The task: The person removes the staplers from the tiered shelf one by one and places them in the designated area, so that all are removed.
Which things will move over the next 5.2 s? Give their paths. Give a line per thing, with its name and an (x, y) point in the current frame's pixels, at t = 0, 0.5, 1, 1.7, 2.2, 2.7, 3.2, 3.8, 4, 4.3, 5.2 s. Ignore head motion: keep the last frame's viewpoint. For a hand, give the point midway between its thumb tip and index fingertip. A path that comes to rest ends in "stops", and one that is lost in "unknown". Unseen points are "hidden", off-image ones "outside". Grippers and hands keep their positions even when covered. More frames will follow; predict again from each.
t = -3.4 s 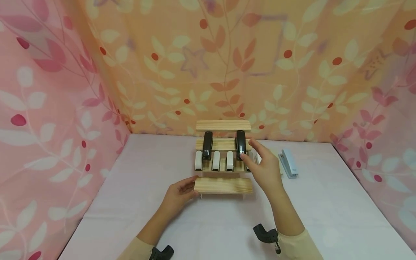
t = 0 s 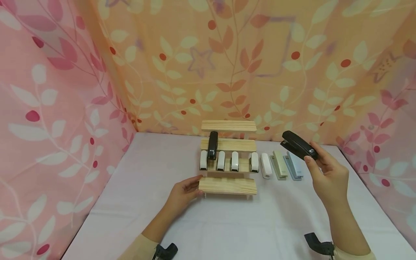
black stapler: (299, 146) (317, 147) (319, 155) (313, 163) (312, 164) (311, 166) stops
right hand: (309, 151) (327, 151) (328, 157) (321, 164) (319, 166) (317, 172) (315, 175) (316, 174) (321, 169) (319, 155) (234, 140)

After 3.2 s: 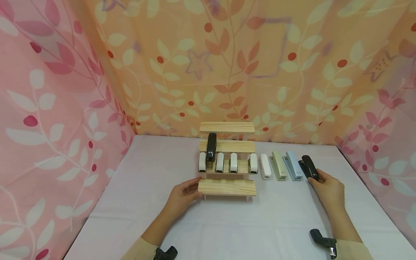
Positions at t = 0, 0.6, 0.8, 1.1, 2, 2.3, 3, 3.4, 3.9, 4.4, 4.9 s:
black stapler: (211, 147) (211, 147) (211, 147) (211, 147) (211, 147) (211, 147) (211, 147) (211, 146) (213, 146) (215, 143) (234, 144)
right hand: (315, 175) (315, 174) (320, 169) (317, 155) (232, 142) (216, 144) (208, 147) (208, 147) (209, 147) (217, 145) (239, 147)

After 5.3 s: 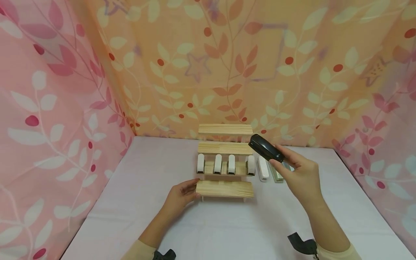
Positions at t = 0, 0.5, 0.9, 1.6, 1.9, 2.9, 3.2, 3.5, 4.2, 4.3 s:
black stapler: (266, 149) (299, 148) (314, 147) (328, 156) (326, 163) (320, 171) stops
right hand: (273, 154) (308, 154) (323, 153) (336, 159) (333, 166) (326, 174) (325, 175) (324, 176) (333, 167) (332, 163)

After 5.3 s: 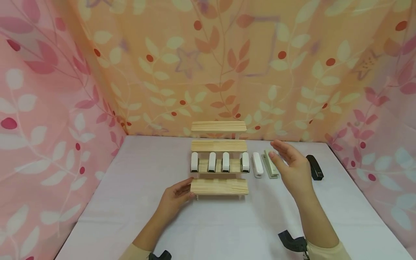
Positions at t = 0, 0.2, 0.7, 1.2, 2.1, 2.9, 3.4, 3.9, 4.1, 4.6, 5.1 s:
small white stapler: (245, 162) (245, 162) (245, 162) (245, 162) (245, 162) (263, 171) (266, 178) (266, 182) (266, 182) (263, 183) (262, 186)
right hand: (271, 147) (258, 151) (248, 160) (244, 163) (245, 165) (265, 176) (268, 183) (267, 186) (267, 186) (265, 189) (262, 191)

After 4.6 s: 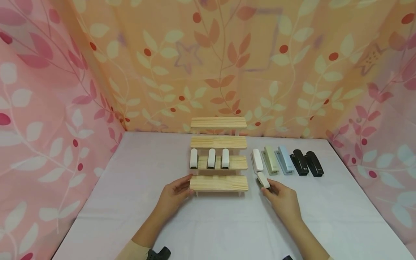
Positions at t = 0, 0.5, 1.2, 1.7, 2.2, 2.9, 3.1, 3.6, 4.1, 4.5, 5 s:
small white stapler: (226, 158) (226, 158) (226, 158) (226, 158) (226, 158) (225, 158) (225, 159) (226, 158) (227, 158) (233, 154) (245, 153)
right hand: (264, 186) (262, 188) (265, 174) (244, 158) (227, 156) (223, 159) (223, 159) (224, 158) (226, 158) (231, 156) (246, 154)

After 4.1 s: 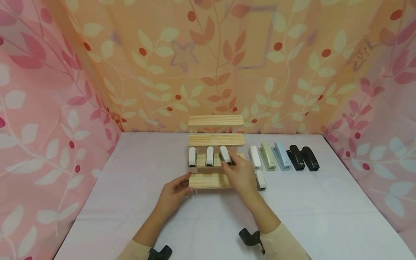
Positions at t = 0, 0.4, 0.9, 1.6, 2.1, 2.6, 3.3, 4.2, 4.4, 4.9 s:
small white stapler: (225, 155) (231, 152) (243, 150) (272, 155) (283, 166) (283, 171) (280, 175) (277, 177) stops
right hand: (224, 156) (230, 153) (244, 151) (274, 159) (286, 168) (285, 172) (282, 176) (279, 179) stops

